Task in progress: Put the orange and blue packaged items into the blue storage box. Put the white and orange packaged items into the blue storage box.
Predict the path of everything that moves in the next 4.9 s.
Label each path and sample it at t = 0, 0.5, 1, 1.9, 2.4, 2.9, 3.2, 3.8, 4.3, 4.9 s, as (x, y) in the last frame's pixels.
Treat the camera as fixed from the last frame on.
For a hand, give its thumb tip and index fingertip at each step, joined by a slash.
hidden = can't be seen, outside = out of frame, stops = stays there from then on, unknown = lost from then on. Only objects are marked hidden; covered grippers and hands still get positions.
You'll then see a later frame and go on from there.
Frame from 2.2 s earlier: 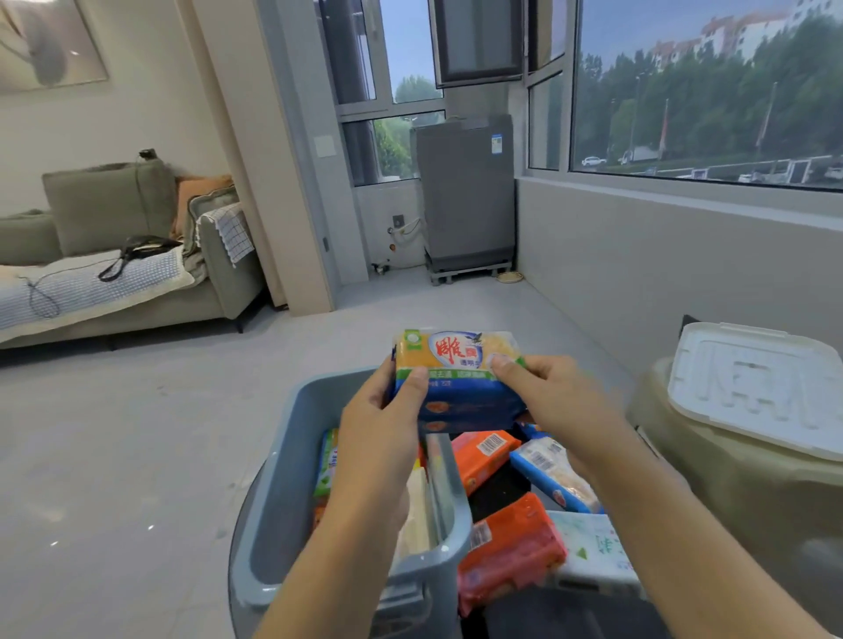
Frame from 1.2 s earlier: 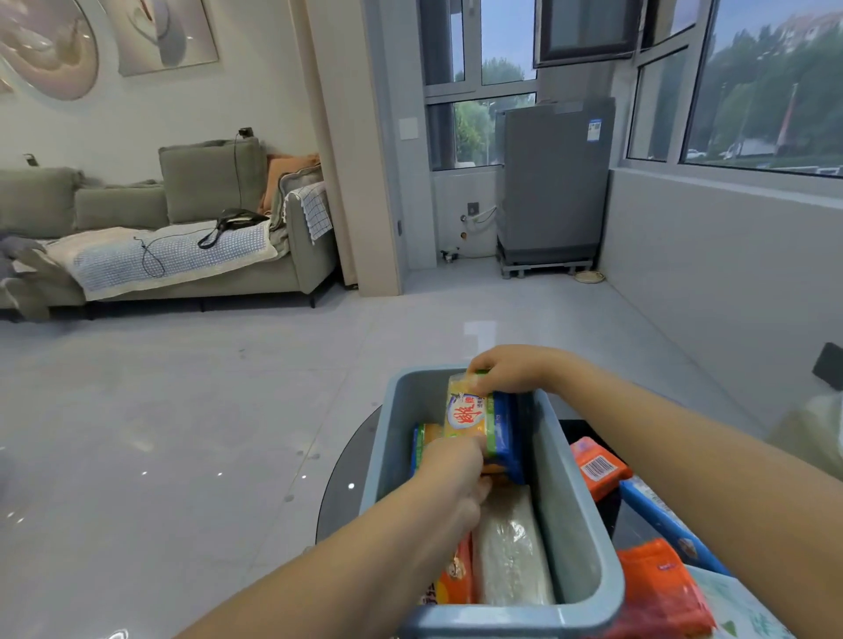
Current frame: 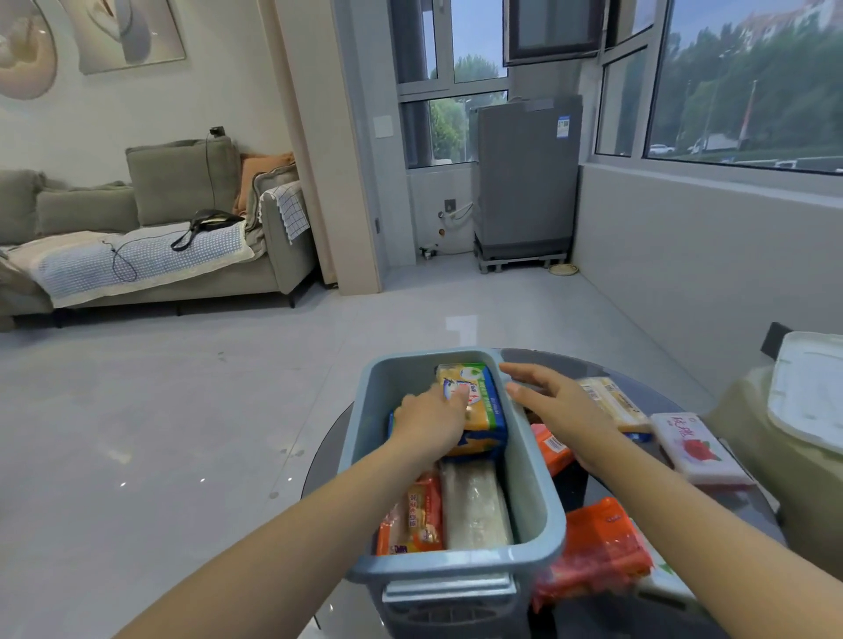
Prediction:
white and green soap pack: (663, 574) (663, 574) (663, 574) (698, 560) (734, 535) (708, 430) (710, 431) (715, 438) (716, 386) (473, 411)
left hand: (462, 380)/(456, 401) (654, 413)/(651, 375) (656, 485)/(635, 469) (684, 537)/(661, 500) (713, 511)/(690, 471) (693, 399)/(679, 375) (701, 394)/(701, 382) (698, 394)/(685, 400) (686, 338)/(674, 363) (445, 414)/(446, 440)
right hand: (506, 383)/(498, 362) (654, 421)/(632, 409) (706, 506)/(698, 492) (728, 538)/(736, 523) (777, 516)/(784, 499) (750, 432)/(755, 434) (734, 438)/(744, 445) (731, 448)/(724, 445) (754, 381)/(733, 376) (485, 365)/(473, 380)

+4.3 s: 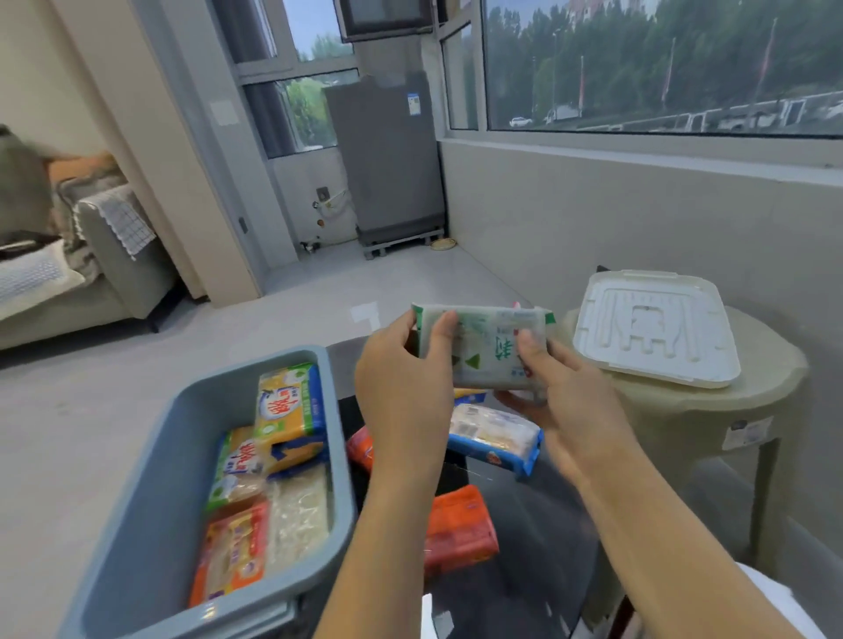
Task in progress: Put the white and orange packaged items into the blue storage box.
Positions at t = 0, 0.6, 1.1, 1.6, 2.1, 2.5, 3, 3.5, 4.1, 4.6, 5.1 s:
white and green soap pack: (482, 345) (227, 434) (271, 498) (297, 498) (281, 506) stops
orange soap pack: (454, 530) (454, 530) (454, 530) (454, 530) (454, 530) (454, 530) (454, 530) (465, 491) (505, 460) (528, 463) (529, 438)
orange soap pack: (361, 448) (361, 448) (361, 448) (361, 448) (361, 448) (361, 448) (361, 448) (361, 448) (392, 426) (414, 453) (447, 450)
left hand: (447, 306)/(449, 331) (194, 445)/(217, 470) (262, 518)/(238, 562) (284, 486)/(285, 516) (262, 454)/(272, 491) (383, 441)/(388, 395) (454, 489)/(447, 459) (455, 474)/(464, 459) (423, 416)/(407, 403) (432, 456)/(399, 429) (455, 433)/(435, 386)
right hand: (516, 333)/(501, 332) (251, 374)/(251, 393) (246, 458)/(274, 461) (263, 468)/(279, 446) (302, 437)/(285, 427) (429, 416)/(403, 423) (484, 479)/(479, 491) (477, 478)/(470, 457) (520, 415)/(517, 401) (548, 410)/(541, 399) (553, 376)/(542, 369)

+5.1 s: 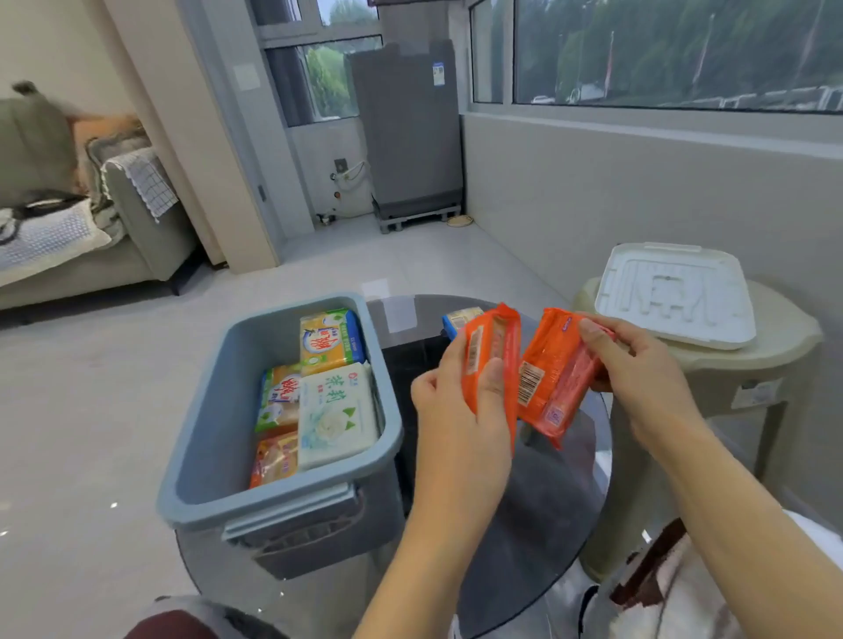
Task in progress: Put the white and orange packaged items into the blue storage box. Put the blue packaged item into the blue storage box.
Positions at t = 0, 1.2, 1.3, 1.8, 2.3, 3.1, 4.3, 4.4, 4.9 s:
orange soap pack: (557, 373) (263, 366) (267, 380) (278, 390) (266, 412) stops
orange soap pack: (491, 365) (176, 334) (182, 337) (185, 346) (199, 349) (268, 372) (265, 363) stops
blue and clear soap pack: (502, 393) (502, 393) (502, 393) (502, 393) (502, 393) (502, 393) (502, 393) (502, 393) (532, 392)
left hand: (497, 353)/(476, 318) (178, 314)/(195, 315) (179, 315)/(197, 316) (172, 326)/(193, 326) (184, 325)/(210, 323) (238, 357)/(219, 329) (370, 326)/(385, 301) (433, 332)/(445, 306) (502, 373)/(497, 355)
right hand: (582, 319)/(572, 313) (252, 320)/(261, 331) (249, 335)/(258, 347) (269, 351)/(272, 342) (236, 283)/(226, 299) (258, 342)/(259, 325) (420, 307)/(403, 303) (465, 310)/(449, 307) (542, 374)/(533, 362)

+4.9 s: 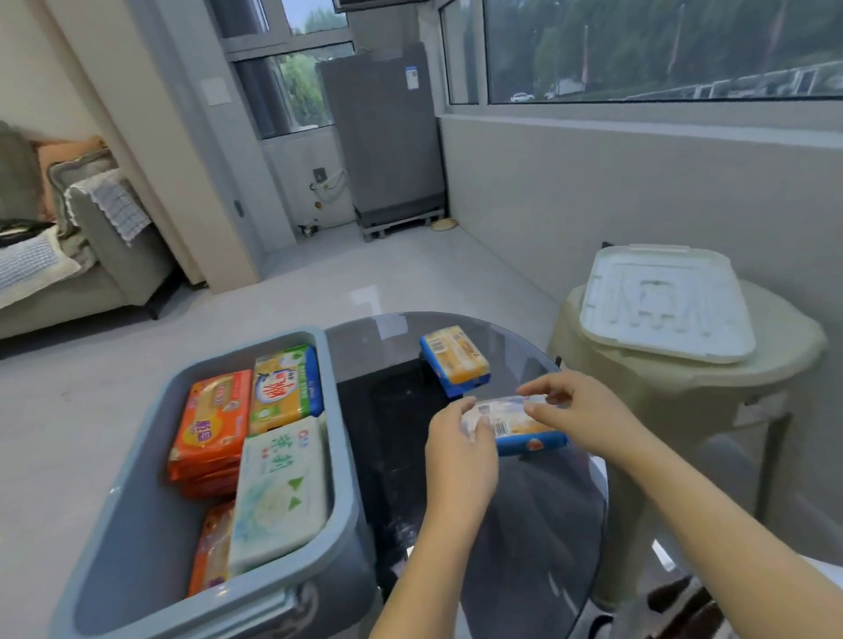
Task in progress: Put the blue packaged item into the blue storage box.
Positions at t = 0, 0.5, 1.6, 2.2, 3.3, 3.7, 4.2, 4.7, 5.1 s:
blue and clear soap pack: (516, 423) (503, 424) (461, 360) (502, 335) (253, 479) (259, 495) (418, 355) stops
blue and amber soap pack: (454, 360) (454, 360) (472, 387) (525, 396) hidden hidden hidden hidden hidden
blue storage box: (224, 494) (224, 494) (224, 494) (224, 494) (224, 494) (224, 494) (224, 494) (231, 519) (319, 458)
left hand: (480, 410)/(474, 388) (475, 410)/(455, 381) (451, 350)/(430, 336) (496, 320)/(447, 285) (153, 479)/(169, 478) (178, 495)/(172, 464) (161, 471)/(164, 443) (140, 492)/(140, 448) (286, 454)/(228, 398)
right hand: (524, 406)/(514, 393) (524, 412)/(531, 401) (478, 347)/(475, 353) (522, 323)/(515, 344) (188, 482)/(213, 413) (201, 498)/(232, 450) (205, 474)/(209, 443) (308, 458)/(295, 424) (391, 364)/(390, 349)

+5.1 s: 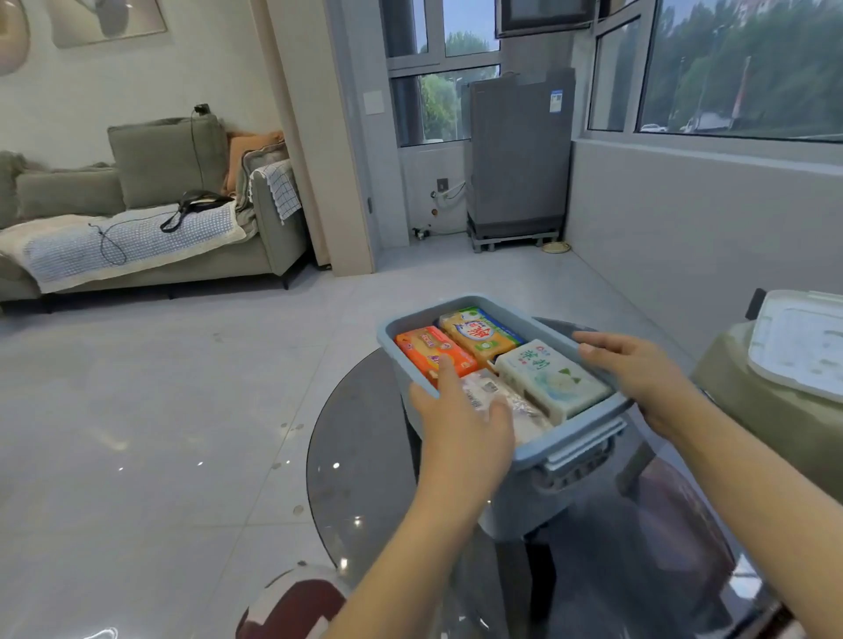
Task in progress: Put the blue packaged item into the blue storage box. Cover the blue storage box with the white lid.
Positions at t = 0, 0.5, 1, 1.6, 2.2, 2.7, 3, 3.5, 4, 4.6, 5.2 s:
blue storage box: (507, 408) (526, 403) (528, 368) stops
white box lid: (801, 343) (801, 343) (801, 343) (801, 343) (801, 343) outside outside outside (612, 187) (532, 284) (532, 316)
left hand: (497, 393)/(450, 341) (453, 312)/(433, 305) (480, 336)/(430, 309) (600, 344)/(575, 319) (812, 353)/(801, 343) (801, 353)/(790, 332) outside (766, 192)/(751, 132) (541, 216)/(464, 180) (416, 291)/(406, 279) (425, 323)/(422, 342)
right hand: (576, 347)/(569, 335) (588, 389)/(655, 360) (615, 309)/(601, 296) (672, 326)/(660, 313) (839, 375)/(830, 378) outside outside (802, 231)/(822, 230) (734, 177)/(733, 184) (642, 268)/(629, 279) (620, 305)/(615, 316)

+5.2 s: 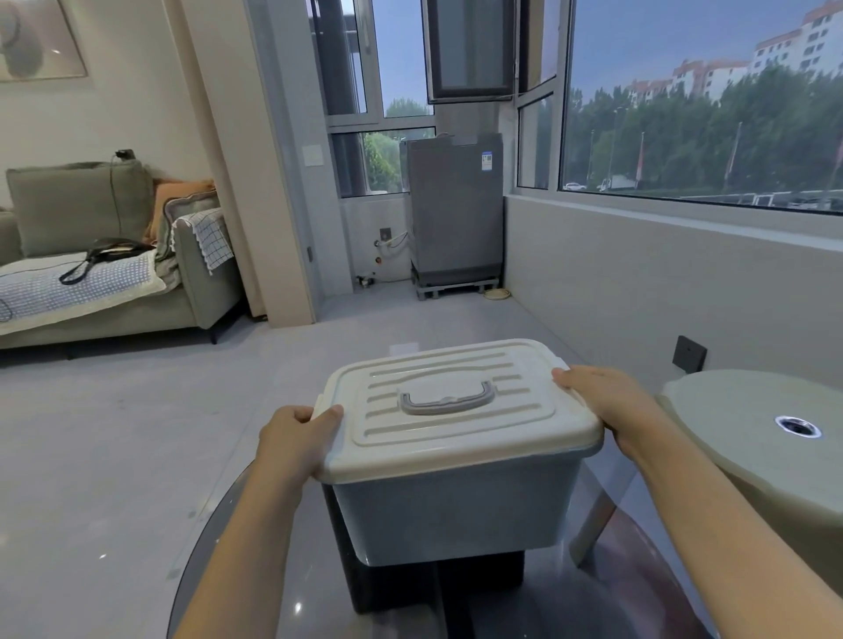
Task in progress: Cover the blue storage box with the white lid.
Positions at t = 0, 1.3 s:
left hand: (335, 405)/(332, 428) (333, 408)/(338, 411)

